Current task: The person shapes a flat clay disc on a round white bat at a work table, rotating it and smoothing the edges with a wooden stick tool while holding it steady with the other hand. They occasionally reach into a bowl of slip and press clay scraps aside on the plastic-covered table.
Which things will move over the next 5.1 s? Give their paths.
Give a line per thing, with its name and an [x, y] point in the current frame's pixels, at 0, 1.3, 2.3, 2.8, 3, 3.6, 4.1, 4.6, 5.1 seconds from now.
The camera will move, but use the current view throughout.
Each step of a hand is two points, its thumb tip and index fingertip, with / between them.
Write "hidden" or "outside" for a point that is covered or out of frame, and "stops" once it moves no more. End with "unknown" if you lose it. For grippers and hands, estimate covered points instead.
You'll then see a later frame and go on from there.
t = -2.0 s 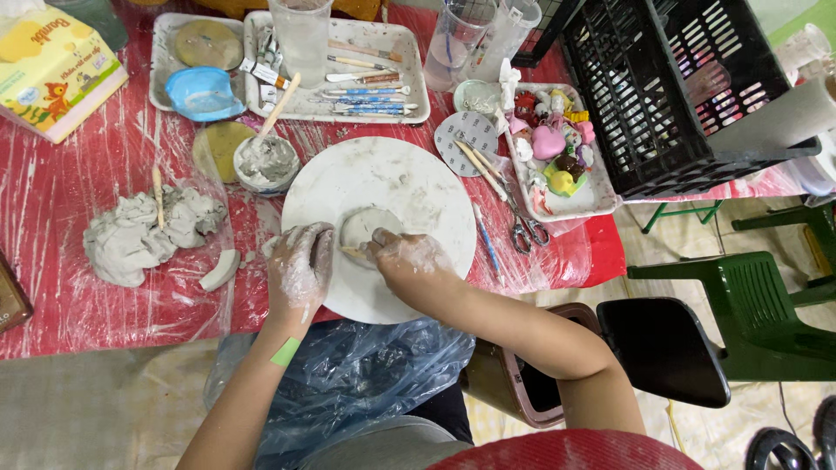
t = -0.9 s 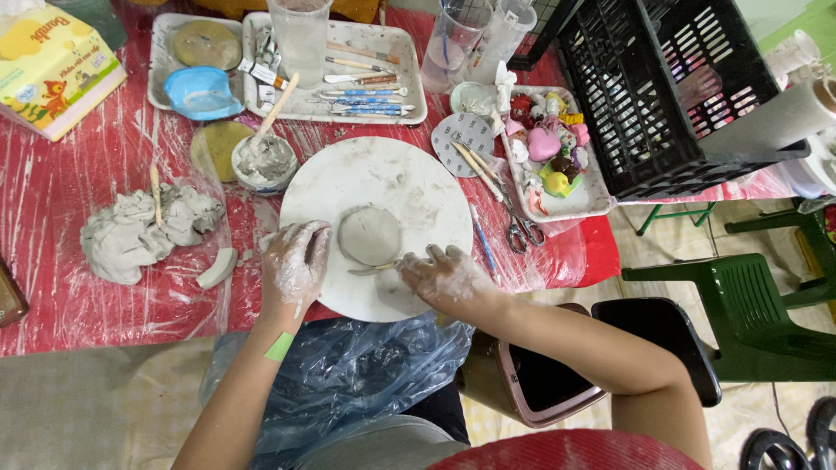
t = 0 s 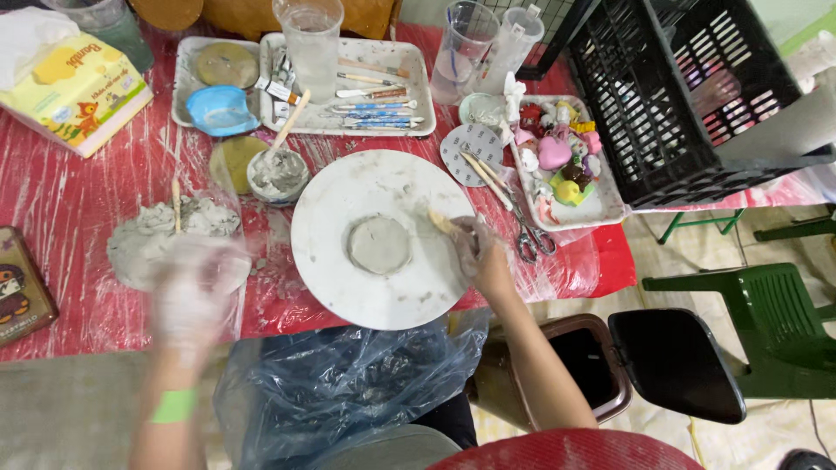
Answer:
flat grey clay disc: [379, 244] [400, 249] [411, 237] stops
wooden modeling knife: [448, 227] [433, 206] [396, 260] [422, 267] [435, 268] [471, 255] [433, 265] [435, 259] [449, 283]
left hand: [243, 260]/[237, 251] [188, 258]/[146, 236] [355, 277]/[347, 248] [355, 274]/[350, 248] [356, 274]/[352, 248] [351, 262]/[347, 237] [389, 285]/[380, 271] [398, 283]/[384, 278] [388, 291]/[380, 277]
right hand: [457, 233]/[456, 221] [443, 218]/[443, 203] [425, 279]/[413, 267] [460, 334]/[433, 271] [461, 322]/[440, 271] [485, 259]/[480, 252] [450, 272]/[446, 265] [445, 270]/[446, 262] [465, 294]/[461, 281]

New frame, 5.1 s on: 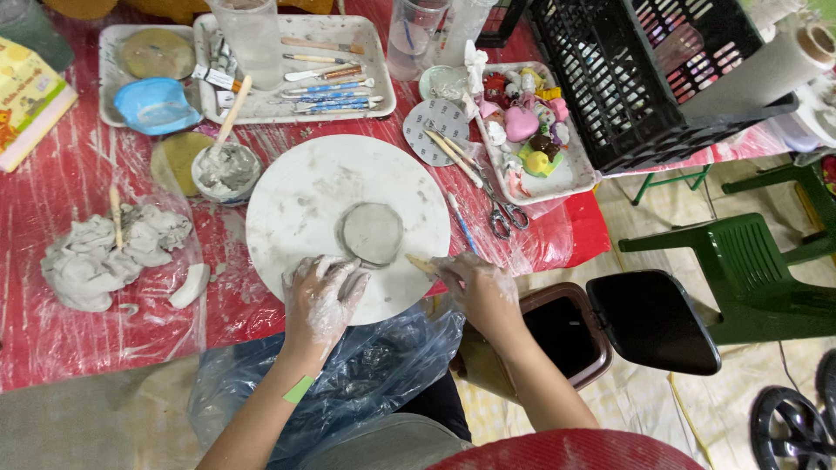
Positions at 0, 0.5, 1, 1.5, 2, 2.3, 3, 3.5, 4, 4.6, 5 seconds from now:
flat grey clay disc: [372, 232] [372, 232] [372, 232] [372, 232] [376, 218] [367, 204] [355, 203] [365, 206] stops
wooden modeling knife: [426, 266] [416, 269] [416, 263] [381, 271] [433, 234] [426, 195] [367, 172] [389, 183] [414, 205] [405, 183] [402, 187]
left hand: [363, 280]/[354, 267] [356, 268]/[348, 260] [348, 257]/[344, 250] [356, 279]/[349, 268] [339, 263]/[326, 262] [344, 260]/[326, 266] [335, 235]/[319, 237] [326, 224]/[312, 228] [328, 227]/[314, 229] [336, 243]/[319, 243] [341, 246]/[326, 247]
right hand: [442, 276]/[438, 262] [428, 280]/[430, 274] [427, 273]/[433, 264] [402, 281]/[398, 269] [448, 249]/[444, 234] [438, 203]/[435, 188] [385, 163]/[385, 166] [410, 184]/[406, 187] [432, 216]/[428, 214] [421, 185]/[418, 182] [399, 183]/[399, 177]

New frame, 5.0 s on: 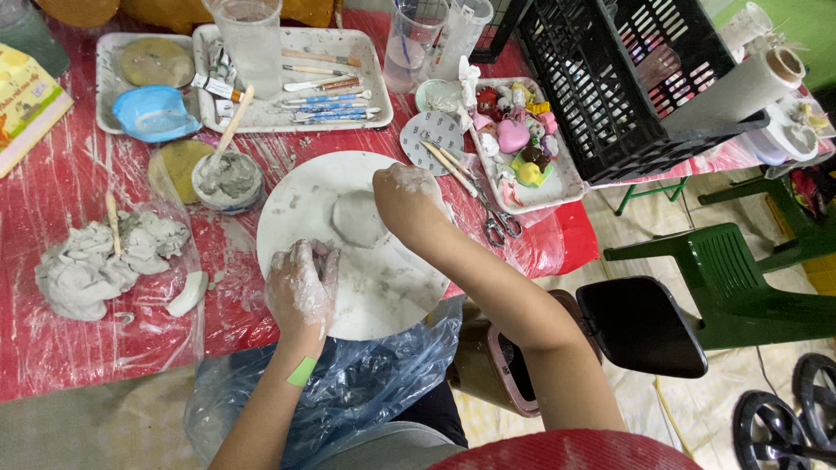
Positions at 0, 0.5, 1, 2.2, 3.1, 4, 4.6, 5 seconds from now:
flat grey clay disc: [361, 218] [361, 218] [366, 216] [376, 221] [384, 222] [379, 230] stops
wooden modeling knife: [396, 196] [392, 201] [420, 267] [397, 279] [393, 254] [391, 260] [382, 260] [394, 272]
left hand: [336, 255]/[321, 255] [335, 251]/[322, 255] [363, 280]/[356, 241] [361, 301]/[375, 276] [107, 263]/[60, 242] [369, 283]/[336, 225] [358, 288]/[331, 235] [361, 289]/[329, 233]
right hand: [393, 193]/[393, 187] [408, 216]/[407, 214] [444, 275]/[435, 268] [412, 295]/[403, 283] [419, 271]/[411, 260] [412, 271]/[407, 264] [403, 274]/[404, 260] [403, 286]/[400, 281]

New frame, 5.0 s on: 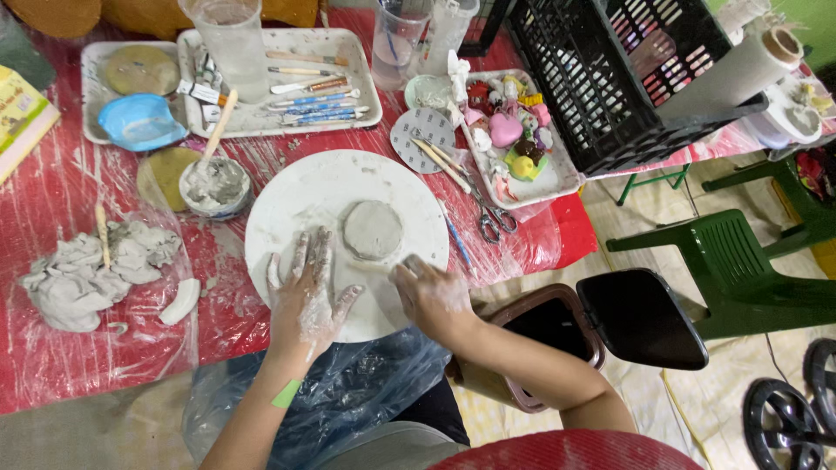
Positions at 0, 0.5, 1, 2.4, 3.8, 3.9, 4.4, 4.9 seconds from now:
flat grey clay disc: [372, 230] [372, 230] [372, 230] [371, 240] [372, 241] [374, 239] [378, 248] [374, 251]
wooden modeling knife: [391, 272] [383, 257] [394, 258] [393, 220] [360, 236] [365, 249] [369, 226] [391, 278]
left hand: [358, 289]/[324, 235] [364, 289]/[326, 234] [362, 289]/[323, 236] [376, 288]/[335, 216] [383, 285]/[317, 213] [382, 287]/[317, 213] [365, 294]/[314, 191] [343, 244]/[334, 175]
right hand: [400, 286]/[398, 280] [401, 263]/[401, 257] [417, 271]/[416, 262] [419, 242]/[400, 217] [401, 243]/[365, 230] [400, 254]/[366, 244] [391, 230]/[375, 217] [425, 278]/[398, 276]

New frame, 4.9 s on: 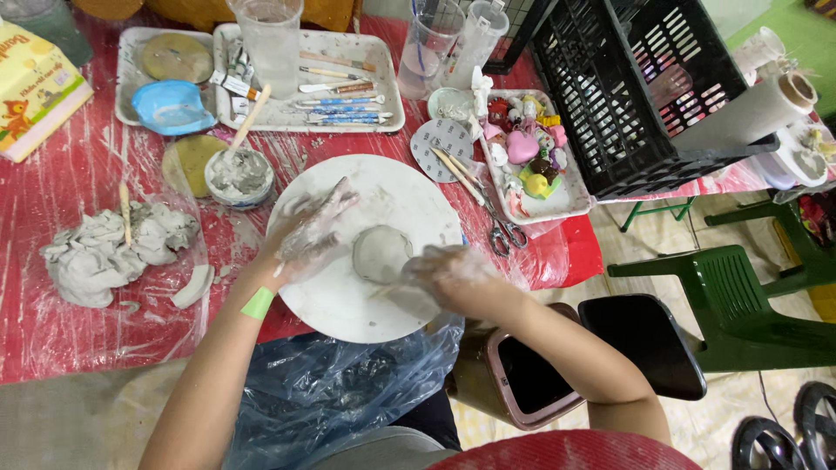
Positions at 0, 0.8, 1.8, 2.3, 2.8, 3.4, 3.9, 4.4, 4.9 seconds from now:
flat grey clay disc: [383, 255] [363, 261] [365, 254] [363, 251] [363, 251] [363, 251] [372, 256] [367, 248] [361, 248]
wooden modeling knife: [397, 283] [353, 244] [369, 211] [377, 262] [401, 231] [358, 213] [367, 227] [368, 219] [365, 227]
left hand: [354, 245]/[350, 176] [318, 256]/[299, 212] [358, 292]/[321, 224] [360, 266]/[365, 255] [111, 247]/[118, 236] [88, 250]/outside [335, 265]/[312, 223] [323, 214]/[322, 187] [320, 212]/[326, 193]
right hand: [430, 286]/[404, 281] [378, 250]/[368, 242] [391, 211]/[382, 205] [380, 257]/[374, 252] [417, 237]/[412, 230] [384, 211]/[366, 204] [405, 225]/[378, 214] [402, 229]/[379, 215] [394, 260]/[373, 232]

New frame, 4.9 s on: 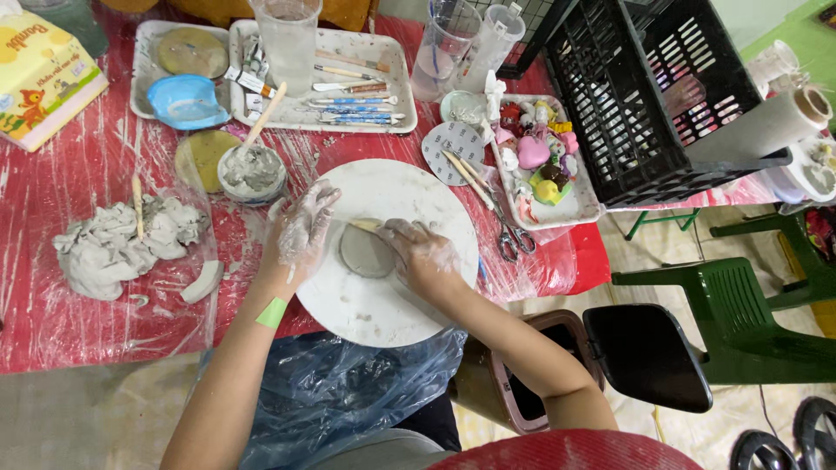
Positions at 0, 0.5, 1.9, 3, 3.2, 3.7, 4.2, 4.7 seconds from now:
flat grey clay disc: [368, 248] [370, 247] [368, 249] [390, 263] stops
wooden modeling knife: [372, 227] [389, 225] [390, 223] [430, 268] [434, 290] [425, 243] [433, 243] [420, 263]
left hand: [328, 210]/[334, 191] [326, 210]/[333, 193] [322, 217]/[328, 198] [362, 276]/[350, 236] [368, 281]/[350, 239] [393, 301]/[357, 244] [395, 302]/[358, 243] [399, 309]/[358, 246]
right hand: [400, 261]/[380, 233] [411, 246]/[397, 226] [412, 234]/[403, 221] [455, 292]/[446, 277] [456, 311]/[451, 299] [442, 256]/[434, 242] [455, 256]/[448, 245] [446, 288]/[440, 271]

